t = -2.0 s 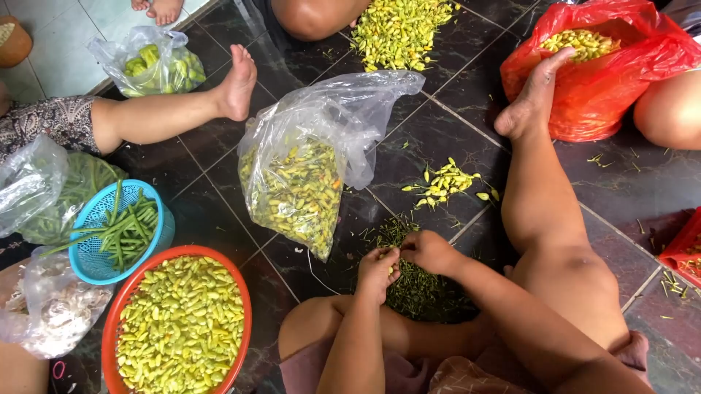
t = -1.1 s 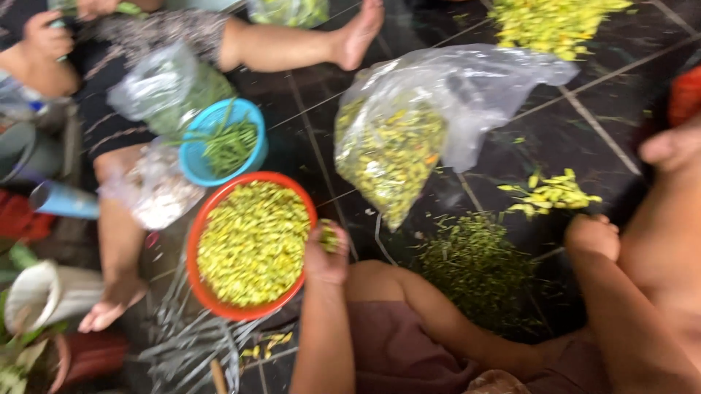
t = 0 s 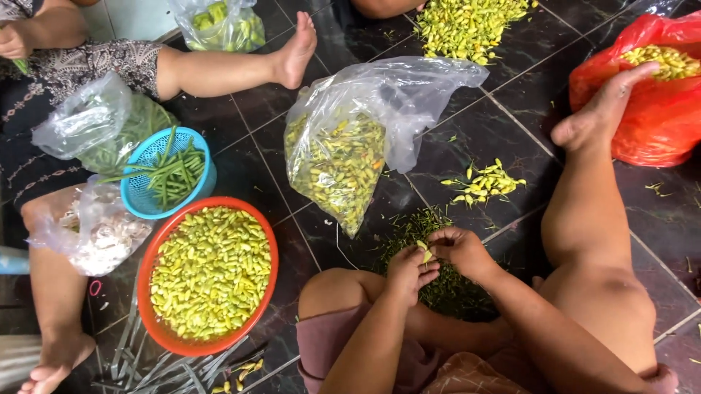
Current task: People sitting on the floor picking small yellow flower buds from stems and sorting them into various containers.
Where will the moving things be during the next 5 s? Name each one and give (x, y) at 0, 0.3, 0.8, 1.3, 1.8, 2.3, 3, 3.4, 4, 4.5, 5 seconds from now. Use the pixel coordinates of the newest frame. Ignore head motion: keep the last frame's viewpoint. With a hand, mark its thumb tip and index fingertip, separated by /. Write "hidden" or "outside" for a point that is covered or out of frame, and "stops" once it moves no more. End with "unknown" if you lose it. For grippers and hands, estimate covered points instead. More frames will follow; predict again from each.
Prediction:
handful of yellow buds: (425, 253) (421, 244) (429, 262) (422, 262) (414, 262) hidden hidden hidden (425, 254) stops
left hand: (422, 248)/(421, 248) (420, 247)/(415, 245) (426, 254)/(419, 248) (424, 249)/(419, 250) (419, 240)/(419, 244) (420, 242)/(420, 249) (416, 242)/(419, 244) (414, 235)/(411, 241) (421, 239)/(426, 242) (421, 238)/(421, 240) (430, 245)/(426, 242)
right hand: (431, 248)/(429, 238) (431, 250)/(429, 238) (441, 236)/(435, 233) (436, 255)/(435, 247) (479, 207)/(475, 206) (426, 238)/(423, 242) (450, 214)/(449, 212) (430, 231)/(427, 230) (454, 217)/(446, 217) (453, 212)/(456, 210) (427, 241)/(430, 242)

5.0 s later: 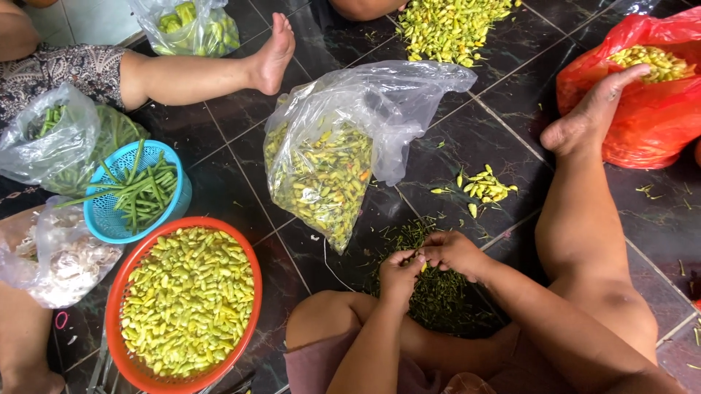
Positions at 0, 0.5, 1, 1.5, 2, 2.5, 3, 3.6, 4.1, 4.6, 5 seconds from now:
handful of yellow buds: (423, 265) (421, 258) (425, 262) (398, 268) (403, 269) (408, 269) (400, 271) (412, 271) (402, 268) (406, 266) (398, 259)
left hand: (423, 257)/(418, 253) (423, 256)/(419, 255) (427, 257)/(428, 251) (385, 246)/(400, 247) (406, 252)/(407, 260) (404, 257)/(408, 254) (398, 251)/(398, 252) (408, 259)/(412, 260) (396, 254)/(400, 254) (400, 250)/(403, 247) (408, 251)/(409, 250)
right hand: (419, 254)/(422, 254) (428, 246)/(426, 247) (440, 241)/(438, 242) (432, 228)/(426, 226) (439, 247)/(441, 244) (436, 236)/(431, 234) (424, 226)/(426, 227) (435, 264)/(428, 266) (437, 273)/(433, 279) (457, 183)/(464, 184) (436, 227)/(437, 227)

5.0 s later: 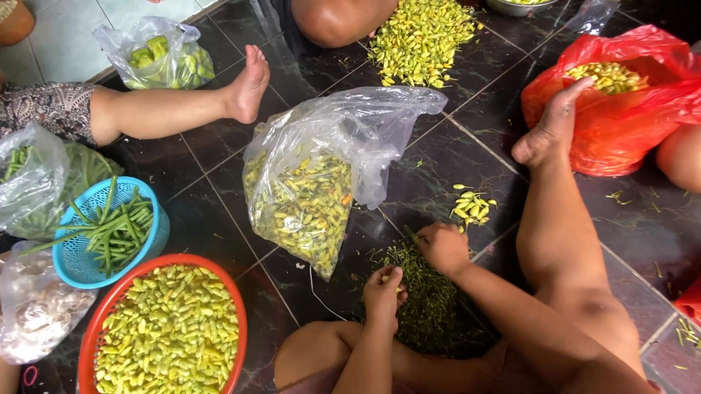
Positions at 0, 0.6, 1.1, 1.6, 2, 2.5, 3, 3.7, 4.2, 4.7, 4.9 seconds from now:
handful of yellow buds: (388, 280) (405, 292) (407, 304) (408, 304) (416, 304) (407, 297) (417, 297) (396, 294) (406, 301) (396, 302) (399, 301)
left hand: (397, 271)/(397, 270) (418, 292)/(415, 290) (405, 289)/(411, 287) (415, 282)/(411, 281) (418, 290)/(417, 291) (410, 284)/(409, 281) (424, 289)/(423, 286) (388, 272)/(393, 277) (408, 279)/(406, 282) (394, 280)/(395, 278) (396, 278)/(393, 280)
right hand: (423, 245)/(424, 245) (421, 286)/(419, 289) (442, 246)/(455, 242) (428, 270)/(430, 250) (421, 274)/(415, 262) (424, 271)/(425, 262) (431, 260)/(428, 260) (453, 265)/(447, 258) (413, 274)/(409, 273) (433, 257)/(430, 246) (439, 258)/(441, 250)

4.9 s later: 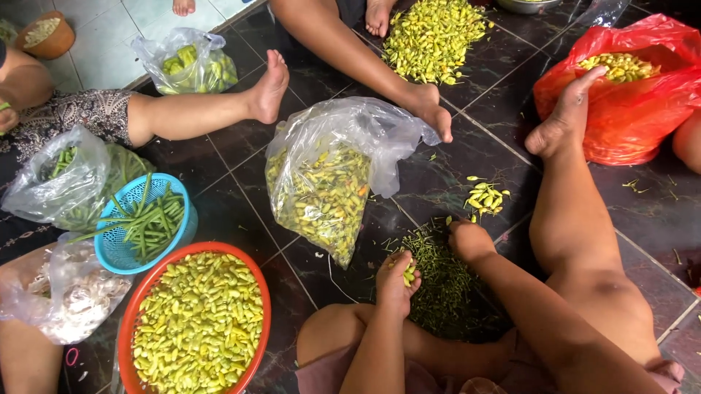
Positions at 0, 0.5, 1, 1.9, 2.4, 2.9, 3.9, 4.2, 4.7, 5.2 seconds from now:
left hand: (407, 252)/(405, 255) (427, 266)/(420, 260) (247, 297)/(243, 293) (389, 252)/(405, 256) (406, 251)/(411, 252) (418, 248)/(414, 248) (410, 246)/(412, 256) (421, 250)/(416, 252) (406, 244)/(409, 247) (406, 244)/(409, 242)
right hand: (449, 238)/(451, 231) (426, 252)/(425, 255) (471, 231)/(472, 226) (429, 247)/(426, 251) (459, 211)/(459, 208) (415, 241)/(414, 241) (478, 224)/(480, 220) (430, 253)/(429, 253) (457, 212)/(451, 211) (451, 215)/(452, 211)

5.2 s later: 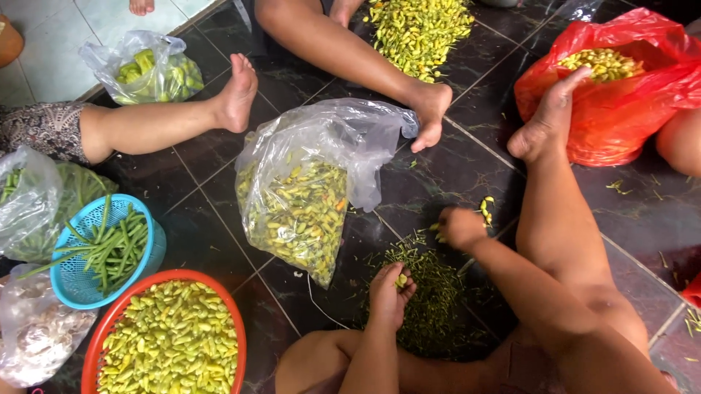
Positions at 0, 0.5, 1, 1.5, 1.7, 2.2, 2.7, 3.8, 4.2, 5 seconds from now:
left hand: (397, 266)/(401, 263) (404, 266)/(406, 269) (391, 266)/(391, 266) (393, 263)/(393, 267) (391, 261)/(391, 266) (385, 264)/(381, 269) (389, 257)/(388, 267) (395, 263)/(392, 266) (401, 263)/(400, 270) (408, 267)/(402, 269)
right hand: (444, 227)/(445, 223) (414, 272)/(414, 270) (455, 241)/(462, 229) (405, 270)/(404, 270) (406, 271)/(410, 278) (409, 272)/(411, 271) (424, 252)/(424, 248) (453, 258)/(453, 256) (414, 275)/(408, 275) (431, 263)/(429, 257)

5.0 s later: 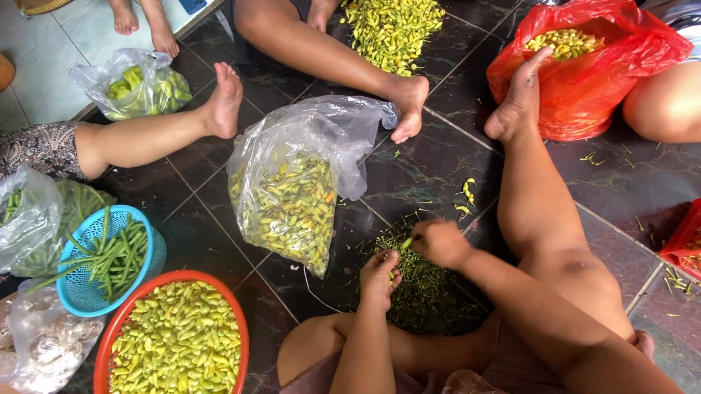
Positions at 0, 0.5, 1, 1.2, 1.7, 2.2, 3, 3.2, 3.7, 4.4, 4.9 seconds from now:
handful of yellow buds: (391, 274) (392, 265) (393, 256) (394, 254) (393, 258) hidden hidden hidden hidden hidden hidden
yellow bud with stem: hidden hidden hidden hidden hidden (462, 212) (440, 212) (403, 236) (385, 274) (385, 266) hidden
left hand: (395, 251)/(391, 254) (410, 265)/(407, 271) (409, 258)/(404, 259) (411, 258)/(402, 255) (403, 259)/(402, 258) (398, 260)/(397, 260) (185, 329)/(157, 339) (294, 285)/(280, 274) (376, 267)/(377, 266) (380, 251)/(383, 248) (391, 250)/(389, 251)
right hand: (417, 245)/(416, 240) (418, 263)/(418, 265) (406, 240)/(407, 240) (400, 249)/(403, 246) (402, 254)/(404, 254) (422, 236)/(422, 234) (446, 216)/(455, 217) (416, 243)/(417, 241) (397, 274)/(390, 276) (452, 186)/(456, 183) (391, 253)/(386, 251)

